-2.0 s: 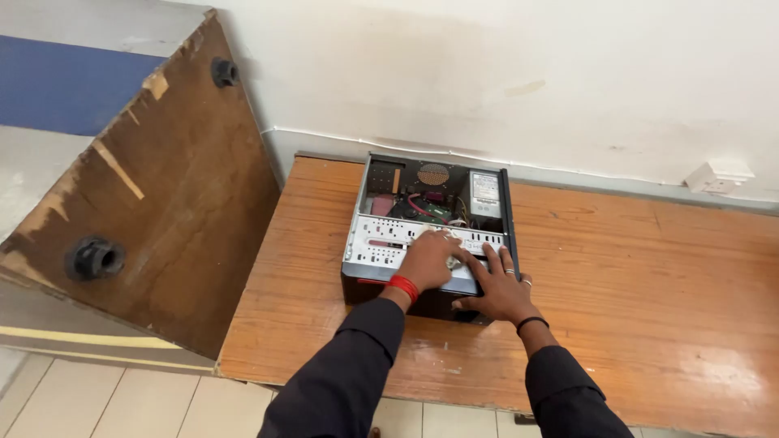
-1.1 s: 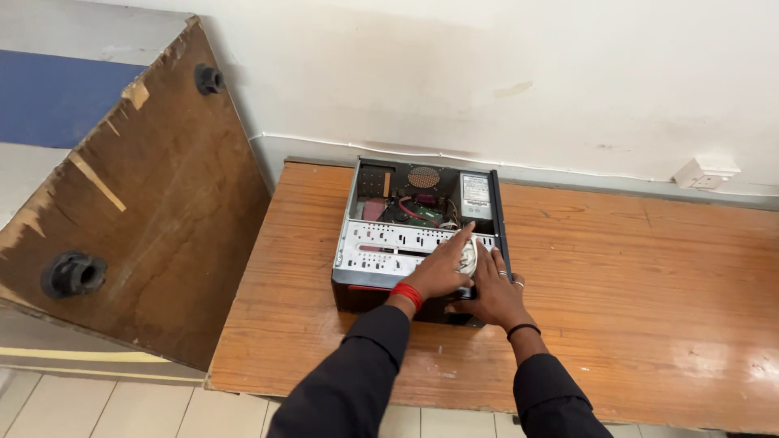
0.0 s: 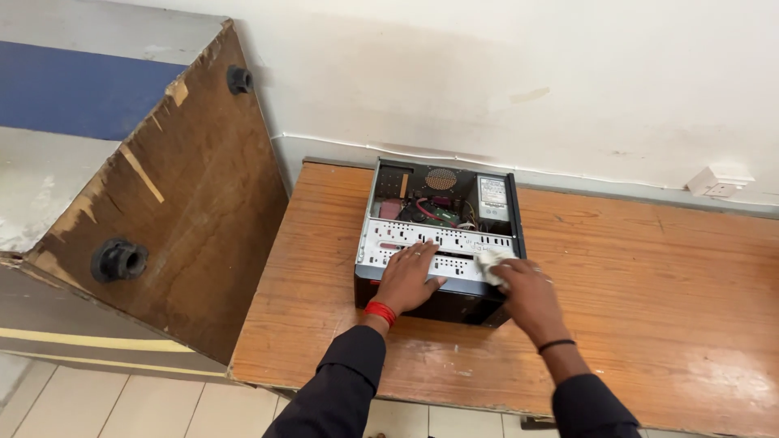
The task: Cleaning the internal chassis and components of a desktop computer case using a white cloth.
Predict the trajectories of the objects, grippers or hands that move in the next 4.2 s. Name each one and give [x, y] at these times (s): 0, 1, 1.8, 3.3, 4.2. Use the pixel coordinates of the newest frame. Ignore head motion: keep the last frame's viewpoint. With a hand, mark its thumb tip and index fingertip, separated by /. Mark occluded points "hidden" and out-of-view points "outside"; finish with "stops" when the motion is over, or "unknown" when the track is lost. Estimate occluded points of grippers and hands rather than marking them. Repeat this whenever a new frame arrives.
white cloth: [492, 266] [497, 259] [497, 252] [502, 254] [455, 256]
left hand: [442, 279]/[436, 245] [436, 301]/[437, 242] stops
right hand: [502, 287]/[493, 270] [519, 278]/[499, 261] [504, 267]/[501, 245] [504, 262]/[496, 249] [454, 260]/[446, 246]

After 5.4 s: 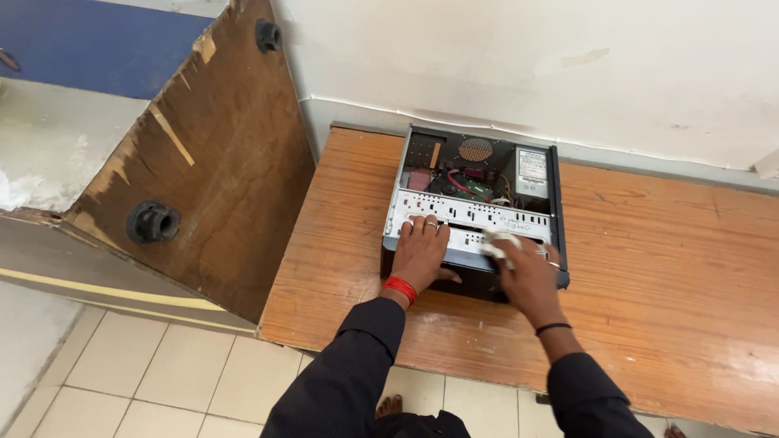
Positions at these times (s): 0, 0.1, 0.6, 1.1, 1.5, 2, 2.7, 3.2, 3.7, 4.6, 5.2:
white cloth: [499, 246] [524, 246] [469, 240] [525, 247] [525, 247] [522, 245] [515, 247] [456, 244] [476, 215] [464, 223] [416, 232]
left hand: [458, 280]/[440, 234] [459, 281]/[440, 234] [450, 275]/[442, 235] [459, 282]/[442, 234] [457, 280]/[440, 238] [457, 277]/[440, 235] [459, 277]/[441, 237] [450, 277]/[442, 213] [454, 280]/[444, 218] [478, 245]/[454, 209] [467, 249]/[462, 235]
right hand: [501, 259]/[495, 244] [525, 262]/[519, 246] [460, 251]/[461, 238] [527, 265]/[521, 248] [523, 265]/[520, 247] [500, 276]/[514, 248] [498, 278]/[507, 249] [462, 272]/[460, 239] [487, 235]/[482, 209] [466, 286]/[476, 243] [457, 284]/[493, 228]

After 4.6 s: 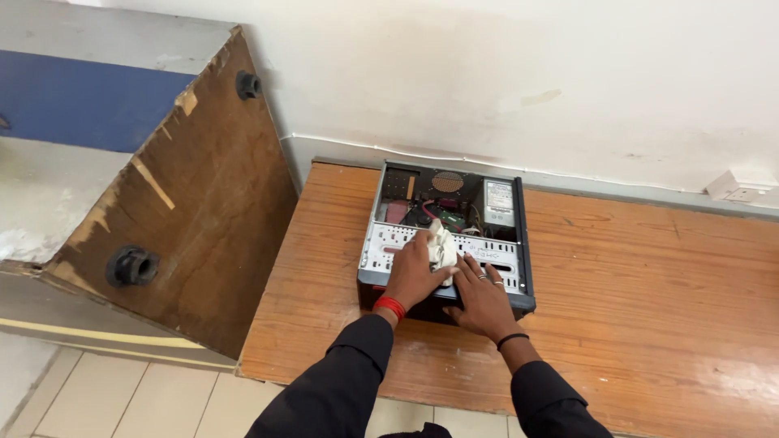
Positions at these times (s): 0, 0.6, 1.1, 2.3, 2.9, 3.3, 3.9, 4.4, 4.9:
white cloth: [442, 249] [396, 260] [403, 235] [462, 260] [450, 269] [498, 264] [397, 244] [490, 245] [409, 251]
left hand: [456, 270]/[431, 236] [446, 274]/[441, 261] [413, 252]/[399, 229] [453, 274]/[447, 216] [416, 265]/[414, 245] [417, 265]/[417, 247] [398, 241]/[396, 222] [390, 236]/[389, 215] [389, 236]/[394, 216]
right hand: [448, 310]/[455, 267] [439, 309]/[470, 253] [441, 311]/[468, 252] [441, 310]/[457, 255] [441, 297]/[461, 269] [497, 285]/[511, 260] [397, 270]/[399, 247] [492, 261]/[496, 243] [422, 270]/[415, 246]

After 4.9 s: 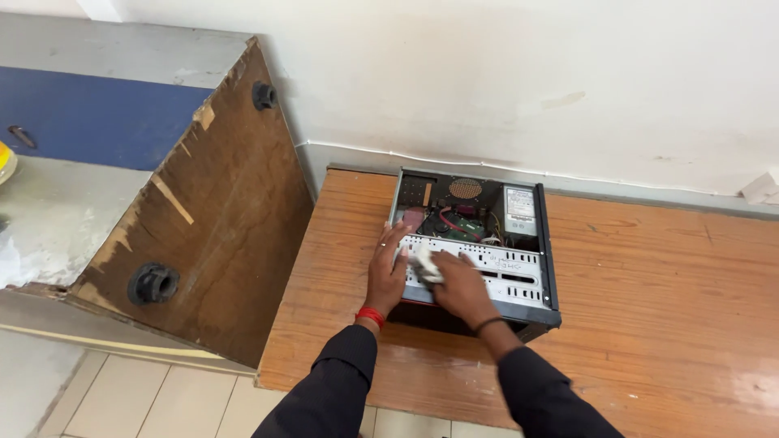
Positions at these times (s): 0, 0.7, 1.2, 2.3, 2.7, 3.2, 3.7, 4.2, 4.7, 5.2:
white cloth: [425, 263] [405, 256] [519, 264] [486, 275] [418, 271] [450, 275] [500, 266] [420, 277] [498, 260] [435, 280]
left hand: [405, 249]/[410, 228] [407, 254]/[410, 236] [412, 274]/[423, 255] [414, 275]/[421, 256] [414, 270]/[418, 255] [416, 273]/[419, 256] [415, 277]/[418, 257] [411, 263]/[403, 238] [417, 270]/[412, 244] [416, 262]/[409, 243]
right hand: [439, 283]/[431, 258] [403, 282]/[406, 259] [514, 278]/[522, 267] [486, 294]/[492, 271] [424, 292]/[422, 270] [456, 295]/[458, 267] [511, 285]/[509, 261] [435, 296]/[425, 275] [500, 277]/[505, 259] [436, 288]/[440, 273]

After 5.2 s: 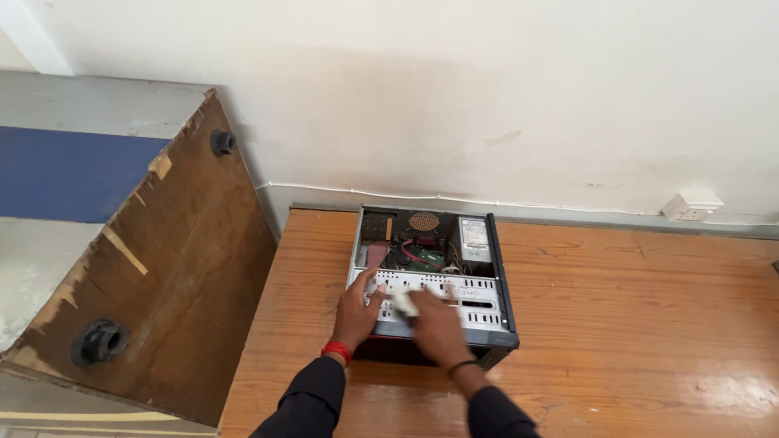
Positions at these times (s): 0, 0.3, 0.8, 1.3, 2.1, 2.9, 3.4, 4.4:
white cloth: [403, 303] [489, 290] [442, 312] [474, 306] [404, 299] [404, 299] [445, 308] [384, 278]
left hand: [384, 287]/[376, 269] [389, 293]/[382, 272] [391, 300]/[390, 280] [394, 307]/[395, 285] [412, 317]/[402, 281] [395, 306]/[404, 287] [449, 313]/[446, 299] [388, 295]/[397, 284]
right hand: [405, 311]/[407, 296] [493, 303]/[495, 290] [453, 329]/[446, 303] [491, 330]/[475, 300] [417, 321]/[423, 263] [468, 350]/[467, 295] [477, 348]/[471, 290] [460, 346]/[473, 288]

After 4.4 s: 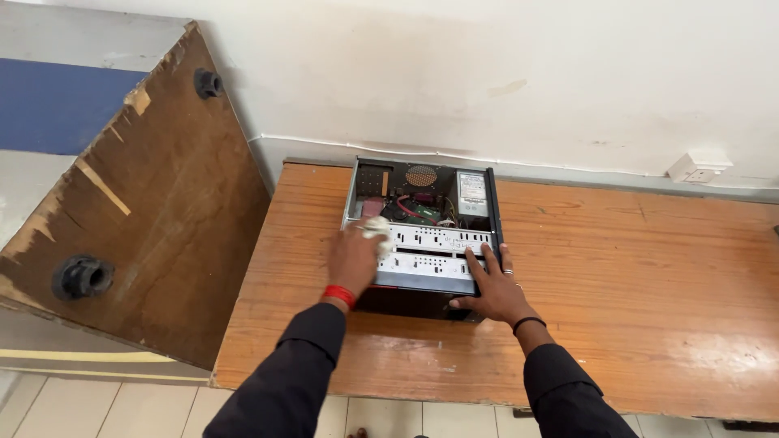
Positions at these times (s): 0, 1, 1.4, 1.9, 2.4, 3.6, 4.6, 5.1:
white cloth: [377, 235] [382, 241] [461, 257] [372, 244] [458, 259] [377, 240] [393, 238] [443, 247]
left hand: [381, 251]/[391, 241] [381, 246]/[386, 232] [458, 260]/[467, 248] [369, 251]/[375, 236] [455, 270]/[462, 259] [374, 251]/[379, 235] [389, 248]/[398, 232] [441, 257]/[450, 242]

